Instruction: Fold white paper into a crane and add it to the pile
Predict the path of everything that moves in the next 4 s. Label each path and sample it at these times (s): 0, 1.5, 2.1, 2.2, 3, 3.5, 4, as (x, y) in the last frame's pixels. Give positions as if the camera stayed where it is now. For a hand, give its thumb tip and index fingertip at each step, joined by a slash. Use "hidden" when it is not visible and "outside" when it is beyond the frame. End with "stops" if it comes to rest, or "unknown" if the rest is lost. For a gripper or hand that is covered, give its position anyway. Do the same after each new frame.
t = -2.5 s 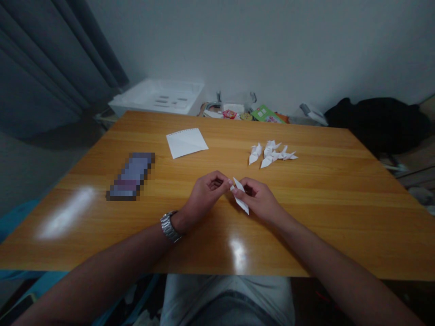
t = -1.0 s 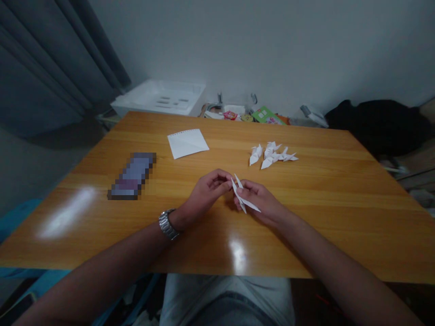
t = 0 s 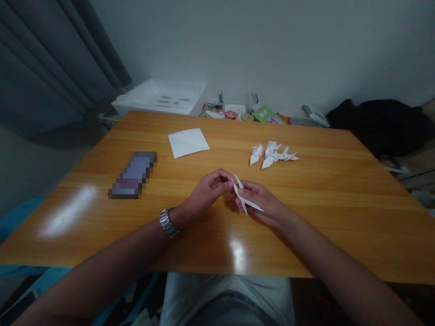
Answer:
right hand: (237, 190)/(234, 193) (235, 189)/(234, 190) (238, 186)/(237, 185) (238, 187)/(237, 186) (239, 185)/(241, 187) stops

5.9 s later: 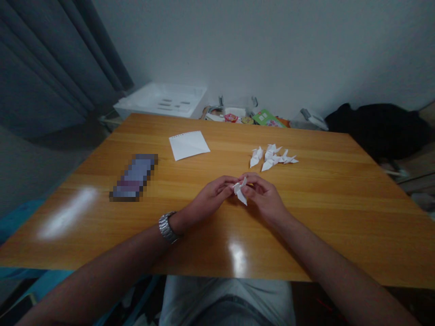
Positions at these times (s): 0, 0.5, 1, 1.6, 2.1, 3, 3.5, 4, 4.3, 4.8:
white paper crane: (240, 190) (236, 185) (235, 182) (236, 180) (233, 180) (259, 173) (278, 171) (276, 171) (280, 170) (280, 170)
left hand: (235, 187)/(239, 184) (230, 181)/(227, 184) (227, 179)/(224, 181) (225, 176)/(222, 179) (223, 175)/(219, 174) (219, 172)/(219, 175) (220, 173)/(220, 177) (220, 174)/(219, 179) stops
right hand: (242, 189)/(242, 187) (240, 186)/(238, 184) (245, 180)/(245, 184) (247, 178)/(248, 181) (245, 182)/(245, 184) (268, 171)/(268, 174) (288, 171)/(288, 171) (284, 169)/(290, 168) (267, 172)/(271, 174) (242, 186)/(247, 191)

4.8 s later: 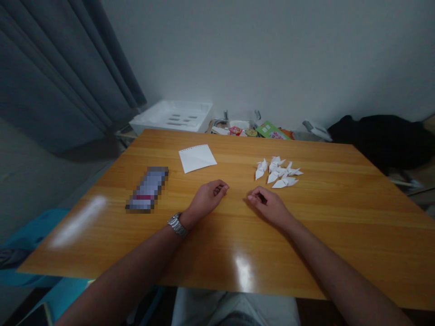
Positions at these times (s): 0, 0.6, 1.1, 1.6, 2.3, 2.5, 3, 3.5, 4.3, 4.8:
white perforated paper sheet: (197, 158) (197, 158) (198, 157) (199, 156) (196, 141) (210, 149) (233, 200) (237, 203) stops
left hand: (228, 188)/(228, 191) (205, 165)/(206, 161) (204, 166)/(202, 161) (201, 160)/(201, 160) (194, 143)/(192, 144) (207, 155)/(207, 154) (235, 219)/(235, 217) (238, 211)/(239, 207) (233, 204)/(232, 187) (234, 205)/(232, 186)
right hand: (249, 197)/(253, 202) (248, 196)/(249, 199) (248, 197)/(248, 201) (249, 197)/(249, 201) (248, 196)/(248, 200) (252, 191)/(252, 195) (259, 186)/(258, 187) (242, 205)/(238, 190) (236, 207)/(234, 188) (242, 206)/(242, 186)

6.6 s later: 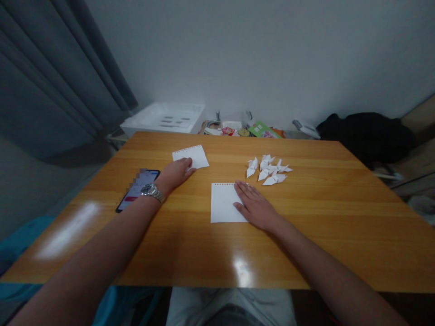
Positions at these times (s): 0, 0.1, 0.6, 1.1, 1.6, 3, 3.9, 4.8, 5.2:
left hand: (195, 169)/(191, 168) (196, 170)/(193, 167) (230, 207)/(226, 188) (230, 209)/(226, 188) (229, 211)/(229, 189) (227, 221)/(229, 204) (224, 196)/(223, 186) (224, 198)/(223, 194) (227, 197)/(227, 191)
right hand: (235, 204)/(234, 185) (235, 204)/(235, 185) (235, 204)/(234, 185) (245, 200)/(240, 184) (245, 224)/(234, 206) (245, 213)/(240, 213) (242, 196)/(242, 197) (241, 199)/(238, 193) (239, 197)/(237, 193)

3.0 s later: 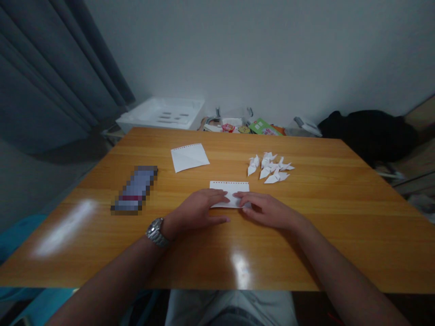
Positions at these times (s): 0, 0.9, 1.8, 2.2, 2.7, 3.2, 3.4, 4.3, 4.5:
white perforated paper sheet: (230, 196) (231, 196) (231, 201) (233, 201) (235, 203) stops
left hand: (227, 220)/(230, 202) (224, 194)/(223, 184) (224, 196)/(223, 192) (228, 196)/(227, 189) stops
right hand: (245, 211)/(241, 211) (242, 194)/(243, 195) (242, 198)/(239, 191) (239, 195)/(237, 192) (240, 196)/(237, 196) stops

